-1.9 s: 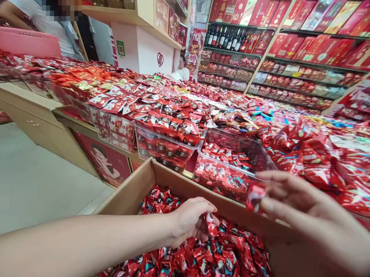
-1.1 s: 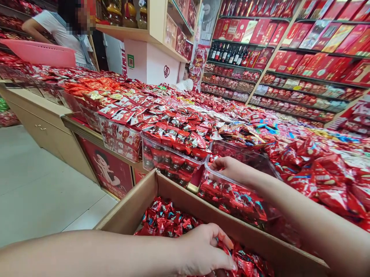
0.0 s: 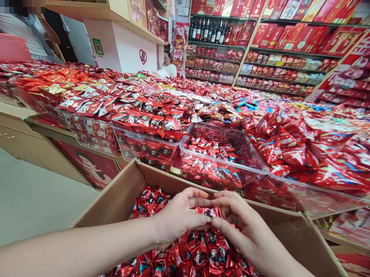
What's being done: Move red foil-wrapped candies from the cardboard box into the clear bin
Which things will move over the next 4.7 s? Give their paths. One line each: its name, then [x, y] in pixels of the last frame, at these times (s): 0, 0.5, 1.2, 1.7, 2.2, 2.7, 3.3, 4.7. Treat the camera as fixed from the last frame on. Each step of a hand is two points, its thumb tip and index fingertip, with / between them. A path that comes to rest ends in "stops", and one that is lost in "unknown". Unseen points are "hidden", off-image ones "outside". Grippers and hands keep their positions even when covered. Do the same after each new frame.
red foil-wrapped candy: [209, 213] [223, 154] hidden hidden hidden hidden hidden hidden
red foil-wrapped candy: hidden hidden hidden hidden hidden [201, 235] [207, 223] hidden
red foil-wrapped candy: hidden hidden hidden hidden hidden hidden [193, 211] [195, 198]
left hand: [215, 221]/[208, 200] [210, 218]/[211, 204] [212, 260]/[216, 248] outside [176, 258]/[179, 246] [199, 258]/[203, 234] [207, 224]/[199, 213] [203, 216]/[202, 202]
right hand: [217, 220]/[212, 211] [232, 151]/[227, 147] [212, 146]/[206, 147] [205, 231]/[206, 239] [225, 259]/[217, 245] [202, 247]/[208, 240] [207, 216]/[212, 221] [238, 165]/[237, 168]

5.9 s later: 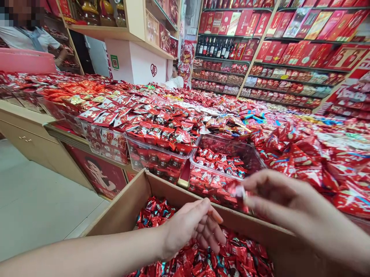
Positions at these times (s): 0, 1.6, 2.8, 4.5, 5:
left hand: [210, 200]/[221, 225] outside/[189, 264] [220, 269]/[221, 231] unknown
right hand: [241, 199]/[241, 195] [246, 250]/[243, 258] [223, 246]/[219, 249] [212, 143]/[213, 143] unknown

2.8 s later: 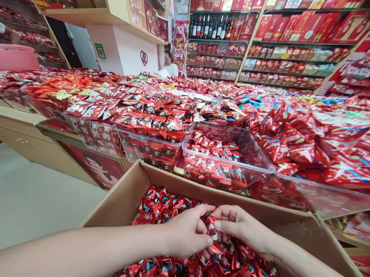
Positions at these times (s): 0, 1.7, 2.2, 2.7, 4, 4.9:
red foil-wrapped candy: hidden hidden hidden [198, 235] [205, 210] hidden
right hand: [215, 224]/[212, 227] [204, 129]/[204, 129] unknown

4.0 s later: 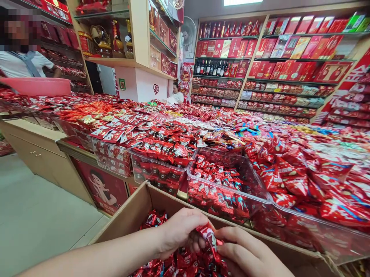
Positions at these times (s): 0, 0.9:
left hand: [207, 218]/[214, 233] [214, 256]/[217, 270]
right hand: [226, 259]/[214, 253] [207, 167]/[209, 166]

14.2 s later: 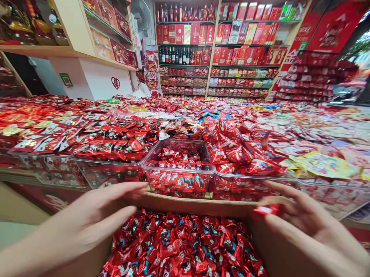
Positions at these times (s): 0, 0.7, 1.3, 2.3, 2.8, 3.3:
red foil-wrapped candy: [268, 210] [185, 193] [192, 162] hidden hidden hidden
left hand: [132, 209]/[144, 187] [186, 198]/[186, 183] [175, 214]/[177, 203] [175, 215]/[180, 215] [179, 214]/[184, 212] [180, 200]/[188, 194]
right hand: [271, 211]/[267, 188] [195, 201]/[191, 197] [198, 176]/[200, 170] [167, 175]/[176, 182] unknown

